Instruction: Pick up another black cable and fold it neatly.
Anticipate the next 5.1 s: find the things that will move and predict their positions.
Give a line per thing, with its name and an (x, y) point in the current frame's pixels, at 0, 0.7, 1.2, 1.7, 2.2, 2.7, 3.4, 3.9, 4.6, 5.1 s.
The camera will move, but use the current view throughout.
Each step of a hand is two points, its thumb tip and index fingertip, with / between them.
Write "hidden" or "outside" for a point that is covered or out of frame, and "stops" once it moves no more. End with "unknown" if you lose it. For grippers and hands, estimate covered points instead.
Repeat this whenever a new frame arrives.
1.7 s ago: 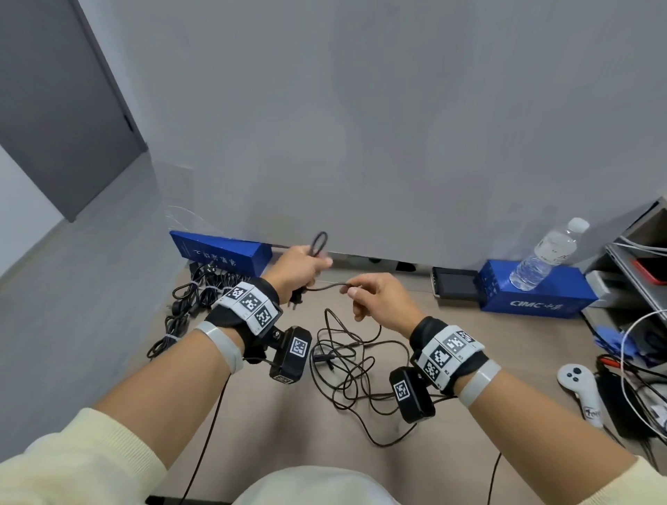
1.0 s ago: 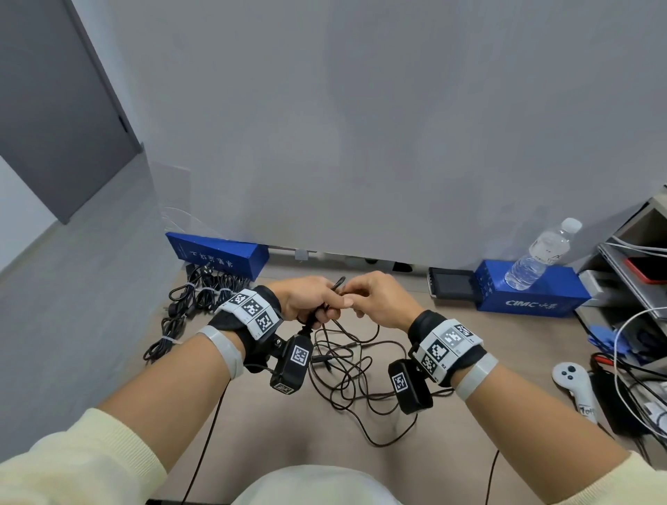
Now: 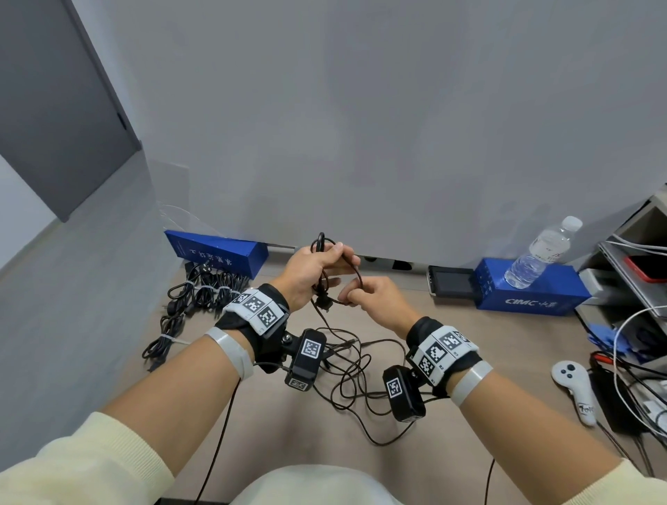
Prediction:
black power cable with two-pin plug: (322, 283) (322, 281) (317, 281) (333, 278) (332, 282) (315, 265) (286, 283) (294, 280) (287, 279) (296, 280)
left hand: (341, 246)/(351, 253) (340, 248)/(342, 259) (340, 284)/(345, 278) (353, 286)/(359, 284) (360, 289)/(355, 294) (341, 236)/(355, 252) (318, 256)/(314, 269) (321, 267)/(312, 269) (298, 234)/(301, 253) (331, 259)/(319, 273)
right hand: (350, 295)/(340, 301) (345, 297)/(335, 294) (357, 297)/(350, 300) (350, 270)/(356, 268) (353, 266)/(353, 266) (348, 303)/(330, 297) (316, 339)/(314, 339) (310, 326)/(301, 331) (333, 316)/(333, 325) (342, 285)/(335, 298)

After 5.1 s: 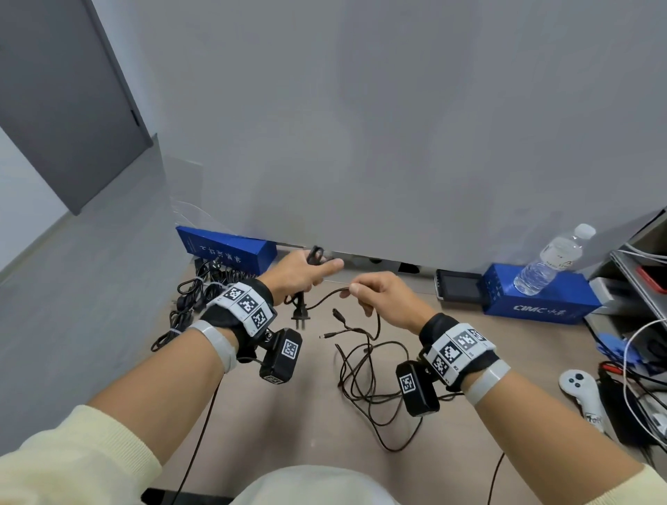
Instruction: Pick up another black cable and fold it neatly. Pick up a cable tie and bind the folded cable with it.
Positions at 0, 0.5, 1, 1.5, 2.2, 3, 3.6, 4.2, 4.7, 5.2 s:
black power cable with two-pin plug: (306, 279) (320, 287) (303, 276) (315, 283) (305, 266) (324, 296) (319, 307) (273, 353) (185, 386) (158, 379)
left hand: (342, 259)/(329, 273) (350, 281)/(346, 298) (321, 247)/(323, 265) (347, 261)/(346, 273) (320, 237)/(320, 249) (353, 305)/(345, 306) (345, 312)/(348, 309) (296, 352)/(297, 341) (213, 384)/(204, 388) (180, 376)/(168, 381)
right hand: (352, 286)/(345, 298) (362, 271)/(369, 280) (378, 291)/(374, 296) (358, 274)/(354, 295) (345, 319)/(345, 333) (355, 288)/(357, 294) (338, 295)/(339, 296) (275, 311)/(280, 326) (184, 349)/(188, 359) (161, 347)/(179, 357)

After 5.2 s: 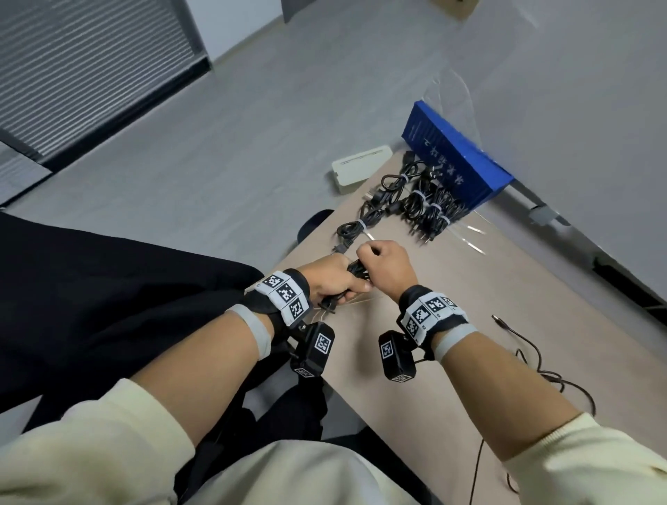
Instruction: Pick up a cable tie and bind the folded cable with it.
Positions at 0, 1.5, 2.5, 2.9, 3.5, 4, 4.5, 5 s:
black power cable with two-pin plug: (348, 279) (349, 275) (651, 363) (615, 315) (622, 344) (627, 351) (622, 352) (591, 351)
white cable tie: hidden (413, 292) outside (657, 351) (655, 341) (660, 346) (657, 348) (648, 374)
left hand: (368, 290)/(359, 291) (367, 277)/(362, 279) (658, 404)/(651, 401) (624, 341)/(630, 345) (610, 360)/(611, 363) (615, 369)/(627, 378) (618, 376)/(618, 381) (603, 371)/(624, 379)
right hand: (362, 249)/(372, 268) (433, 306)/(431, 304) (653, 383)/(642, 366) outside outside outside/(666, 335) outside/(662, 345) outside

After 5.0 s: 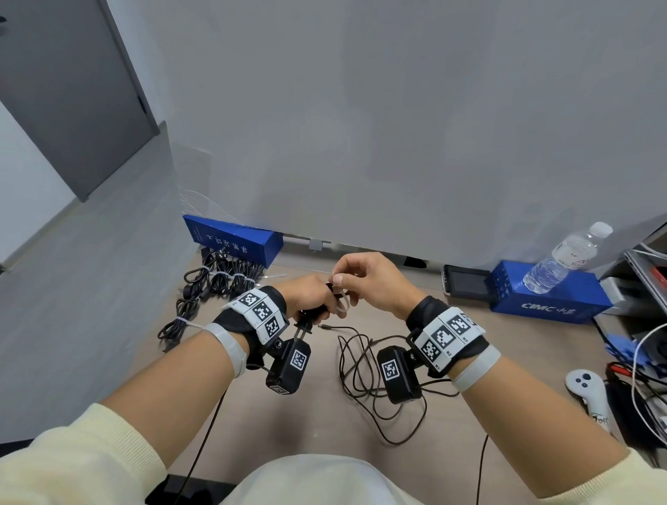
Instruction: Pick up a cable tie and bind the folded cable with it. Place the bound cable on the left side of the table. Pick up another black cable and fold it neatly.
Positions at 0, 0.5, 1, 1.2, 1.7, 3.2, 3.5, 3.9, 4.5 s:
black power cable with two-pin plug: (318, 302) (319, 293) (321, 268) (322, 268) (330, 290) (176, 272) (185, 290) (195, 291) (219, 309)
white cable tie: (340, 295) (332, 280) (329, 271) (326, 269) (325, 296) (218, 307) (218, 320) stops
thin black cable: (367, 380) (367, 380) (367, 380) (367, 380) (367, 380) (367, 380) (367, 380) (354, 352) (363, 347)
left hand: (331, 309)/(342, 306) (330, 304)/(338, 306) (328, 281)/(332, 282) (333, 280)/(332, 278) (336, 297)/(324, 306) (217, 308)/(211, 304) (212, 317)/(208, 315) (220, 315)/(205, 303) (344, 299)/(342, 289)
right hand: (338, 278)/(336, 284) (342, 261)/(341, 267) (349, 276)/(348, 279) (333, 278)/(337, 295) (334, 302)/(340, 318) (232, 311)/(242, 320) (256, 316)/(254, 317) (345, 317)/(355, 313) (351, 303)/(349, 306)

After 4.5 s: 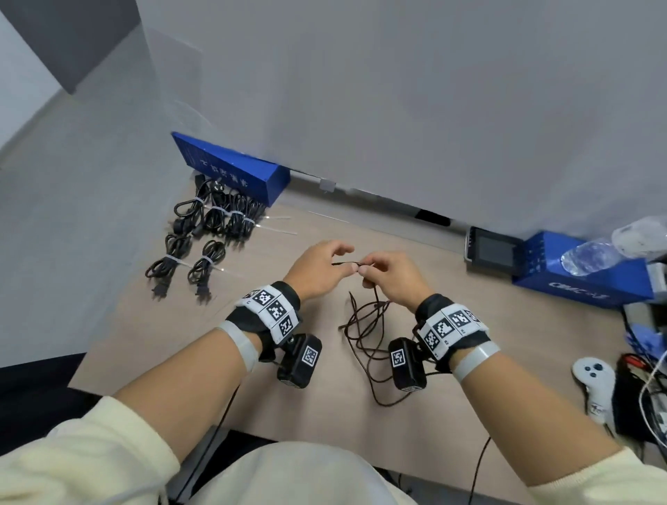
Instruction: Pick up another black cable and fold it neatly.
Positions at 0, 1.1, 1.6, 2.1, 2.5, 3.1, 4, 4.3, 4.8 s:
thin black cable: (368, 325) (398, 284) (378, 314) (385, 313) (374, 305) (398, 332) (403, 304) (402, 311) (412, 293)
left hand: (354, 264)/(352, 250) (296, 143)/(316, 149) (356, 190)/(371, 211) (343, 163)/(365, 175) (358, 248)/(344, 242) (368, 234)/(379, 235) (398, 265)/(399, 270) (395, 264)/(392, 270) (380, 223)/(376, 235)
right hand: (360, 269)/(358, 272) (403, 300)/(409, 308) (397, 307)/(395, 304) (378, 305)/(371, 306) (395, 265)/(387, 270) (411, 289)/(417, 296) (419, 258)/(413, 270) (418, 262)/(412, 282) (444, 293)/(442, 305)

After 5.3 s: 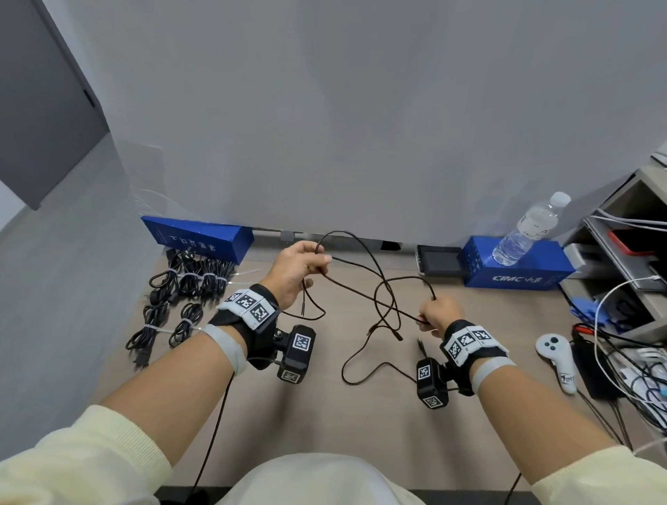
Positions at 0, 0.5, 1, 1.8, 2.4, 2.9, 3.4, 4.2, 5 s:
thin black cable: (375, 297) (383, 310) (393, 339) (394, 330) (368, 322) (364, 335) (357, 311) (341, 327) (352, 340)
left hand: (330, 260)/(324, 251) (312, 255)/(308, 251) (319, 289)/(316, 282) (370, 297)/(369, 304) (324, 288)/(319, 294) (332, 286)/(330, 293) (298, 285)/(301, 291) (300, 249)/(306, 262) (320, 259)/(321, 302)
right hand: (426, 307)/(421, 312) (450, 342)/(446, 350) (475, 357)/(472, 363) (428, 312)/(437, 292) (414, 303)/(406, 309) (339, 307)/(329, 298) (411, 302)/(404, 303) (319, 289)/(322, 295) (315, 305)/(318, 308)

